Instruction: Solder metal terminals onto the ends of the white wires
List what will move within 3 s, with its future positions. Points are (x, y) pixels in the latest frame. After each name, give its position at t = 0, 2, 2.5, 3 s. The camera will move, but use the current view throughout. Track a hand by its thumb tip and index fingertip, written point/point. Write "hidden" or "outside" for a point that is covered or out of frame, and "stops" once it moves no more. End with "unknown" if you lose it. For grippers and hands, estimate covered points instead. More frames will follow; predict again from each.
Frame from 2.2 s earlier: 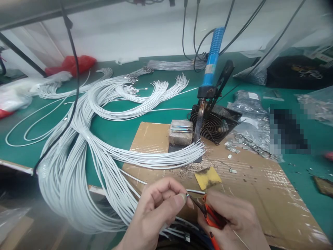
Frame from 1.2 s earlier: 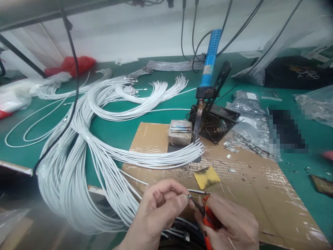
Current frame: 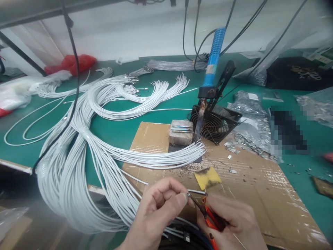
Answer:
white cable: (175, 199) (175, 204) (176, 186) (180, 180)
thin solder wire: (239, 242) hidden hidden (245, 184)
left hand: (190, 189)/(187, 204) (190, 188)/(189, 196) (191, 173)/(189, 180) (199, 168)/(190, 178)

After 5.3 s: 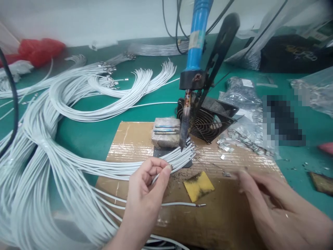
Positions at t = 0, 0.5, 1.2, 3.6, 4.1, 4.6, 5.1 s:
white cable: (156, 178) (165, 178) (170, 182) (164, 167) (162, 166) (161, 163) (161, 159)
thin solder wire: (229, 173) (223, 170) (233, 194) hidden hidden (191, 164) (191, 161)
small metal terminal: hidden hidden (191, 181) hidden hidden (184, 155) (184, 153)
left hand: (171, 164)/(171, 171) (185, 171)/(178, 177) (190, 180)/(184, 185) (180, 160)/(180, 167) (179, 161)/(180, 167) (179, 158)/(179, 163) (179, 154)/(178, 158)
right hand: (248, 185)/(229, 190) (229, 176)/(232, 173) (194, 172)/(192, 178) unknown

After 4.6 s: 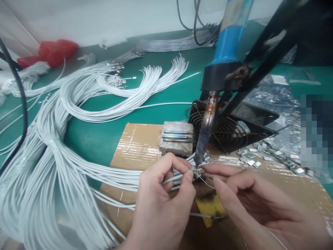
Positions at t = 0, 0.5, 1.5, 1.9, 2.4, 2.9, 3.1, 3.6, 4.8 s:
white cable: (171, 180) (170, 175) (170, 173) (170, 173) (171, 172) (171, 172) stops
thin solder wire: (209, 185) (208, 181) stops
left hand: (193, 175)/(194, 183) (192, 170)/(192, 176) (194, 167)/(192, 173) stops
right hand: (215, 178)/(220, 201) (212, 175)/(219, 195) (211, 173)/(219, 196) (212, 173)/(219, 196) (211, 174)/(216, 193) (211, 176)/(215, 193) stops

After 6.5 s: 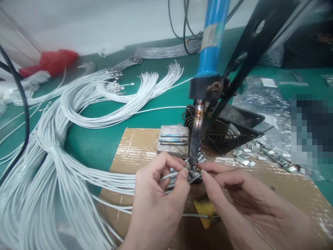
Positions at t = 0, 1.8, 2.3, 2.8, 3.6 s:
white cable: (168, 176) (169, 177) (168, 177) (169, 176) (172, 228)
thin solder wire: (202, 179) (236, 210) (236, 213) (236, 216) outside
small metal terminal: (194, 169) (195, 170) (195, 170) (194, 170) (200, 212)
left hand: (188, 170)/(187, 177) (191, 170)/(189, 179) (188, 172)/(189, 179) (188, 170)/(189, 179) (201, 215)/(193, 224)
right hand: (204, 177)/(209, 193) (201, 178)/(205, 187) unknown

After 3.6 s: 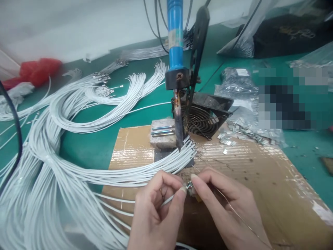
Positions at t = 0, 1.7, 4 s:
white cable: (168, 201) hidden (169, 221)
small metal terminal: (189, 185) hidden (197, 207)
yellow sponge: (197, 195) (190, 160) (202, 183)
left hand: (190, 187)/(184, 196) (154, 216)/(157, 228) (197, 210)/(194, 222)
right hand: (190, 176)/(199, 202) (196, 158)/(200, 155) unknown

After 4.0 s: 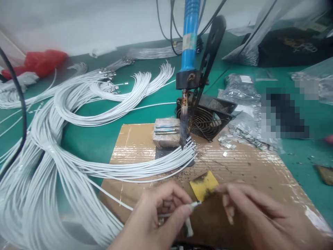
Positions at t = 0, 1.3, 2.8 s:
white cable: (169, 215) (169, 205) (164, 201)
small metal terminal: (197, 203) (190, 194) (188, 188)
left hand: (196, 206)/(193, 217) (197, 190)/(182, 205) (192, 186)/(183, 194)

